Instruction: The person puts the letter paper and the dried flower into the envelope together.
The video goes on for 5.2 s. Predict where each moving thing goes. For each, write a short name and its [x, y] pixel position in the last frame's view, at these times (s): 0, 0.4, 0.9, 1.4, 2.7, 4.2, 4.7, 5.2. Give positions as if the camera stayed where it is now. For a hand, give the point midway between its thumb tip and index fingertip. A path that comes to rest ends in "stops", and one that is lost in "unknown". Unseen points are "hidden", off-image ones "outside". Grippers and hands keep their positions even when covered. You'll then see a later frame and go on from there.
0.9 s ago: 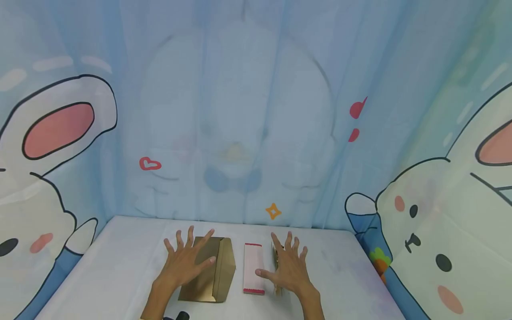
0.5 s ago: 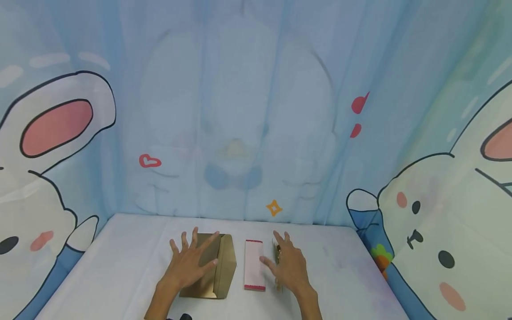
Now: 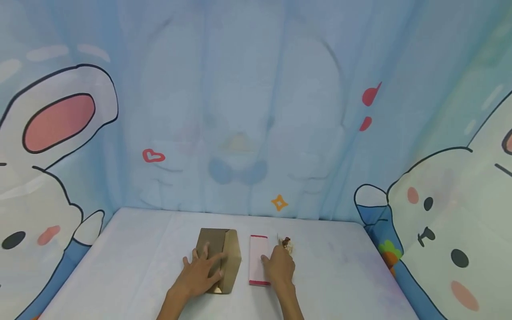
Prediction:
pink letter paper with red edges: [258, 260] [258, 260] [253, 259] [240, 258] [228, 258] [222, 256] hidden hidden
right hand: [281, 253] [278, 256] [277, 254] [265, 253] [252, 252] [240, 252] stops

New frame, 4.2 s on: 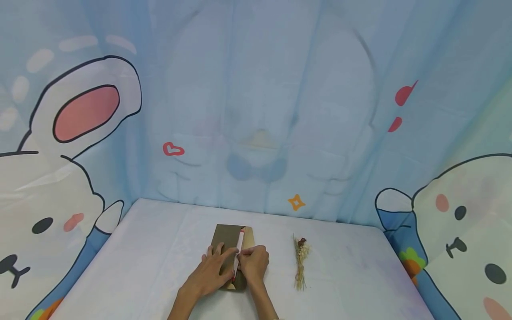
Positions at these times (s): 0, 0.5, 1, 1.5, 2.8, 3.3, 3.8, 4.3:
small dried flower bouquet: [301, 260] [301, 260] [301, 260] [301, 260] [302, 259] [298, 256] [283, 253] [270, 253]
right hand: [255, 251] [253, 251] [252, 250] [285, 246] [317, 257] [314, 253] [300, 249] [288, 249]

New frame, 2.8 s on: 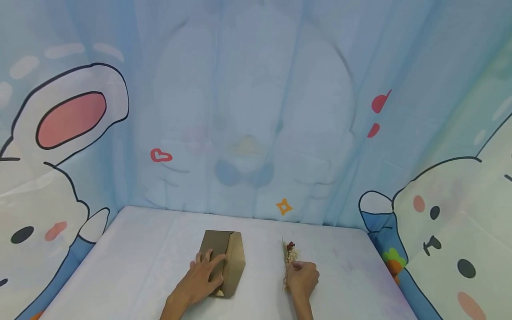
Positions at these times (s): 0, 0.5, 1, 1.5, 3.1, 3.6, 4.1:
small dried flower bouquet: [290, 261] [286, 258] [271, 255] [259, 256] [229, 258] [228, 253] hidden
right hand: [305, 259] [301, 255] [288, 251] [276, 252] [245, 255] [243, 251] [240, 250]

